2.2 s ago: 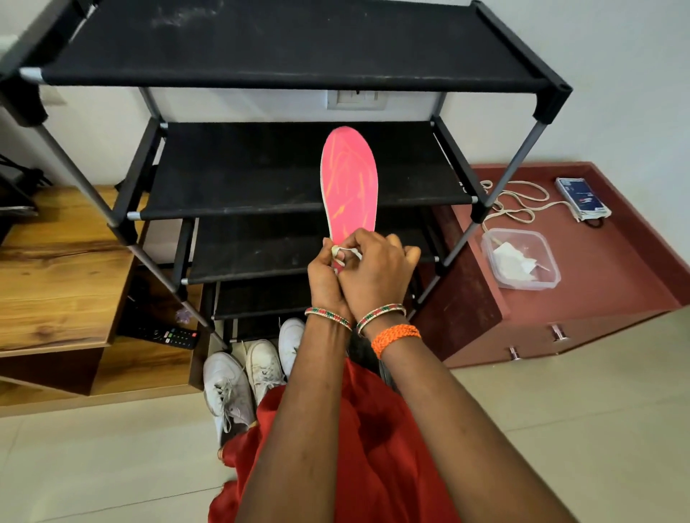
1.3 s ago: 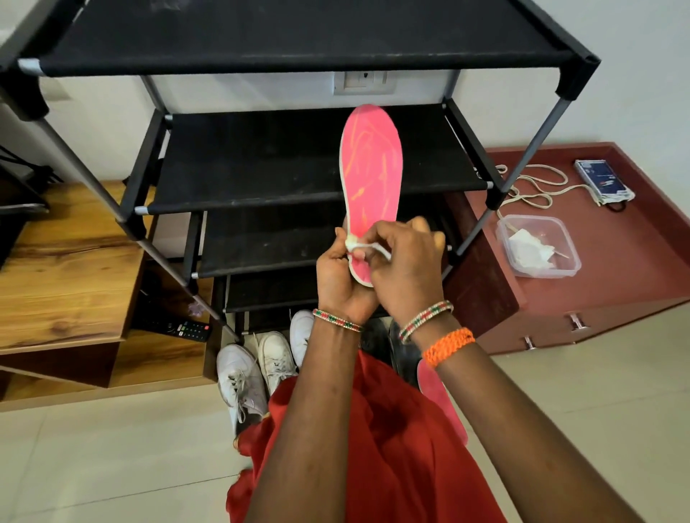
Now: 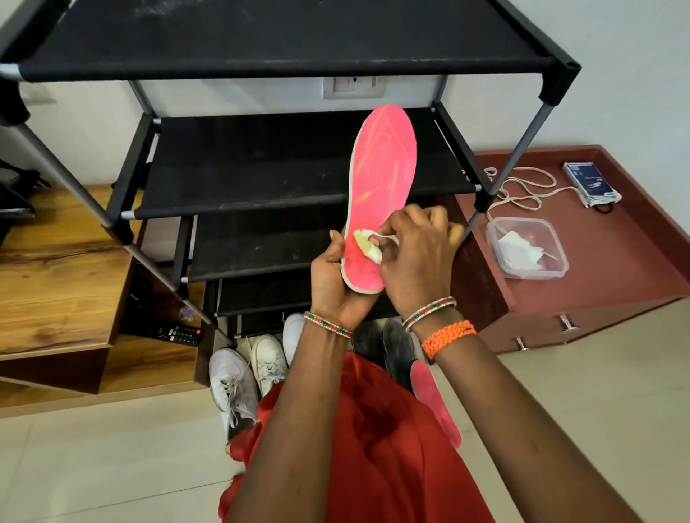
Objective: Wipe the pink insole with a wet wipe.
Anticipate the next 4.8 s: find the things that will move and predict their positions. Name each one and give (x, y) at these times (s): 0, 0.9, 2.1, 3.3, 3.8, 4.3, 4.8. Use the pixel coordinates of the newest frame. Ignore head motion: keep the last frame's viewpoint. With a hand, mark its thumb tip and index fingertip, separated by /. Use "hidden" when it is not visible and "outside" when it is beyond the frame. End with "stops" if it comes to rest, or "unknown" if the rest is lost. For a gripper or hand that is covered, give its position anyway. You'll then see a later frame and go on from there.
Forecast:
pink insole: (377, 198) (381, 205) (375, 218) (352, 239) (355, 236) (349, 231) (345, 239)
crumpled white wet wipe: (369, 245) (375, 251) (370, 245) (346, 299) (352, 284) (383, 279) (358, 314)
left hand: (336, 230)/(372, 221) (349, 227)/(372, 210) (358, 238)/(377, 226) (327, 231)/(373, 231) (328, 231)/(372, 233) (324, 222)/(371, 225) (319, 224)/(360, 224)
right hand: (378, 243)/(380, 240) (387, 251)/(380, 232) (372, 243)/(367, 237) (365, 306)/(342, 292) (366, 287)/(347, 273) (388, 279)/(389, 258) (369, 324)/(354, 305)

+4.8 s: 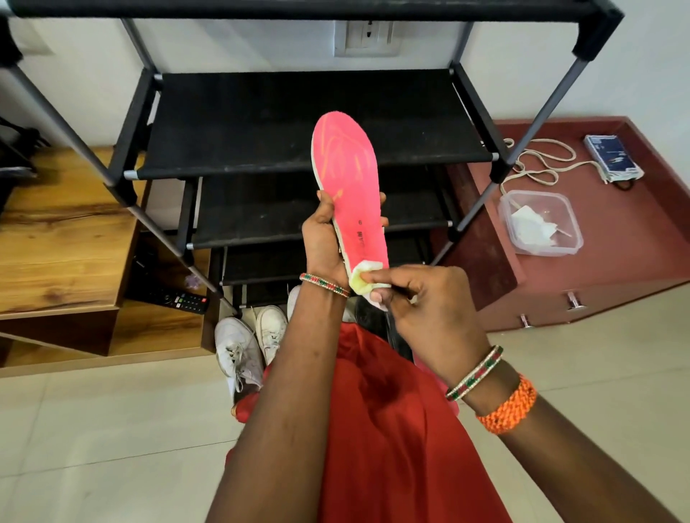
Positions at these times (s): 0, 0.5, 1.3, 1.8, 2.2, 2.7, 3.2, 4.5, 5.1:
pink insole: (355, 205) (367, 204) (400, 220) (409, 220) (406, 221) (407, 229) (414, 235) (425, 243) (408, 278)
crumpled white wet wipe: (367, 280) (376, 263) (390, 208) (398, 201) (394, 206) (411, 187) (426, 167) (432, 163) (391, 231)
left hand: (328, 189)/(371, 189) (345, 193)/(387, 196) (379, 202)/(424, 212) (387, 205)/(433, 213) (376, 207)/(429, 218) (380, 208)/(431, 217) (390, 210)/(430, 217) (408, 210)/(440, 224) (364, 199)/(425, 215)
right hand: (377, 291)/(362, 272) (381, 272)/(370, 257) (391, 216)/(383, 198) (402, 206)/(393, 195) (396, 212)/(392, 198) (417, 202)/(411, 188) (428, 180)/(425, 166) (443, 165)/(434, 160) (391, 243)/(387, 234)

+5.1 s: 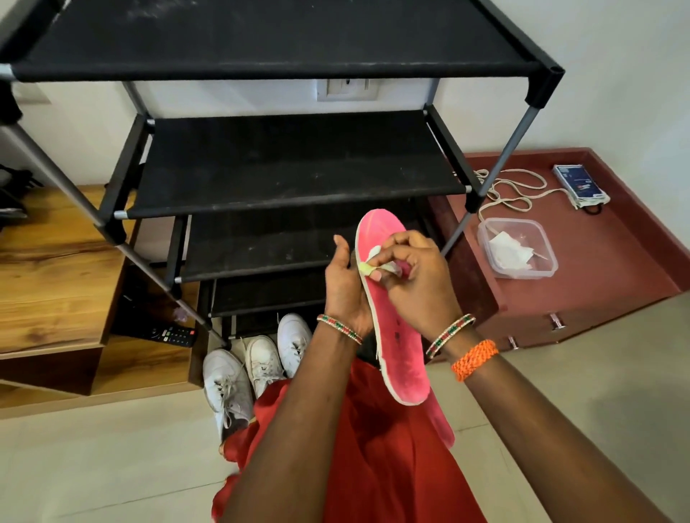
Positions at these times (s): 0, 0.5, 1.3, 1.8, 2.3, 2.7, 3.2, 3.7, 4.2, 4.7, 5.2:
pink insole: (390, 307) (383, 305) (394, 306) (392, 310) (371, 304) (373, 306) (368, 306) (351, 258) (344, 228) (343, 228) (349, 234)
crumpled white wet wipe: (372, 263) (360, 245) (379, 215) (363, 219) (351, 238) (376, 221) (373, 254) (343, 224) (344, 218) (348, 225) (350, 217)
left hand: (345, 234)/(404, 247) (356, 242)/(393, 244) (366, 240)/(405, 246) (360, 245)/(397, 247) (345, 240)/(383, 244) (345, 236)/(386, 249) (340, 235)/(379, 250) (317, 210)/(329, 234) (339, 216)/(344, 209) (334, 220)/(340, 210) (341, 224)/(348, 221)
right hand: (373, 274)/(368, 266) (366, 249)/(360, 241) (384, 220)/(377, 208) (374, 224)/(364, 217) (359, 242)/(355, 244) (381, 225)/(375, 214) (385, 264)/(366, 260) (354, 230)/(339, 222) (358, 220)/(343, 212) (360, 228)/(345, 226) (356, 221)/(349, 209)

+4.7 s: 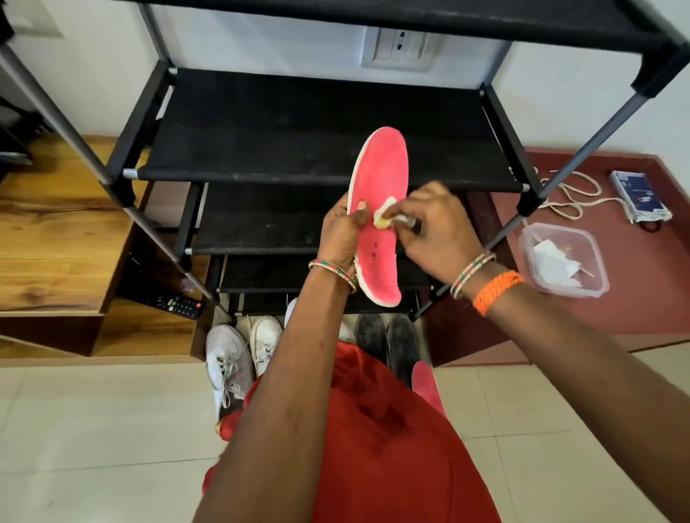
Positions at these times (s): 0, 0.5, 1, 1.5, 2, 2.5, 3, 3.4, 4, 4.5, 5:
pink insole: (377, 217) (385, 225) (384, 225) (374, 224) (371, 222) (366, 222) (370, 224) (370, 225) (376, 216) (382, 230) (380, 235)
crumpled white wet wipe: (385, 215) (389, 206) (384, 216) (388, 210) (366, 251) (362, 275) (384, 171) (389, 202) (379, 238) (380, 148) (367, 161)
left hand: (369, 206)/(377, 195) (377, 212)/(387, 210) (378, 206)/(386, 208) (364, 189)/(378, 210) (354, 194)/(371, 208) (350, 196)/(366, 211) (359, 196)/(379, 206) (350, 190)/(385, 206) (358, 194)/(369, 167) (358, 202)/(373, 181) (355, 205)/(373, 193)
right hand: (398, 219)/(382, 215) (395, 211)/(388, 196) (384, 220)/(388, 215) (381, 209)/(381, 202) (370, 253)/(364, 250) (390, 278)/(362, 281) (401, 185)/(384, 179) (406, 215)/(385, 199) (378, 240)/(376, 223) (393, 151)/(378, 138) (376, 160)/(361, 152)

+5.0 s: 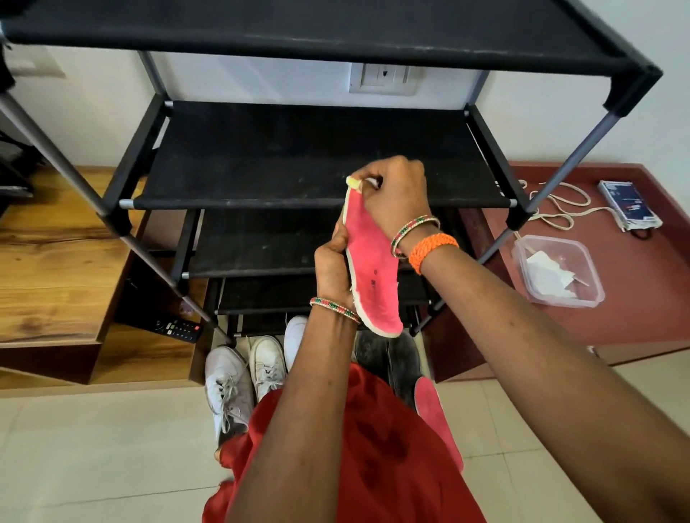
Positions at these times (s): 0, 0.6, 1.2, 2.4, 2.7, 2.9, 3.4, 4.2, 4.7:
pink insole: (372, 254) (369, 251) (369, 252) (352, 251) (354, 256) (355, 253) (398, 269) (502, 417) (499, 453)
crumpled white wet wipe: (356, 183) (352, 180) (353, 187) (346, 305) (360, 348) (403, 332) (436, 295) (524, 426) (518, 457)
left hand: (346, 226)/(363, 213) (344, 223)/(364, 216) (347, 226)/(363, 212) (339, 222)/(349, 212) (349, 224)/(349, 199) (342, 230)/(343, 202) (389, 240)/(392, 241) (490, 404)/(491, 401) (439, 404)/(445, 400)
right hand: (364, 182)/(350, 175) (351, 176)/(356, 178) (358, 189)/(355, 187) (339, 303)/(336, 294) (354, 345)/(352, 343) (399, 324)/(399, 318) (442, 286)/(442, 285) (509, 414)/(500, 408) (513, 462)/(514, 455)

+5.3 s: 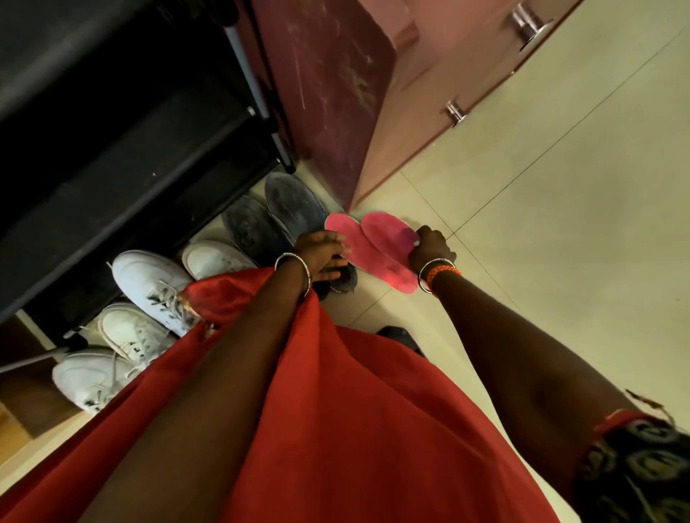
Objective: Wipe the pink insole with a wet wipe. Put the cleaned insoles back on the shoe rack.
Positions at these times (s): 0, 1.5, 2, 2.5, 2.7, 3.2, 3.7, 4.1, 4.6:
crumpled white wet wipe: (416, 243) outside outside outside outside outside outside outside hidden
left hand: (343, 246)/(348, 240) outside outside outside outside outside (113, 61)/(50, 14) (281, 249)/(285, 239) (297, 258)/(276, 258)
right hand: (418, 246)/(417, 236) outside outside outside outside outside (204, 34)/(97, 6) (304, 236)/(302, 230) (313, 222)/(318, 193)

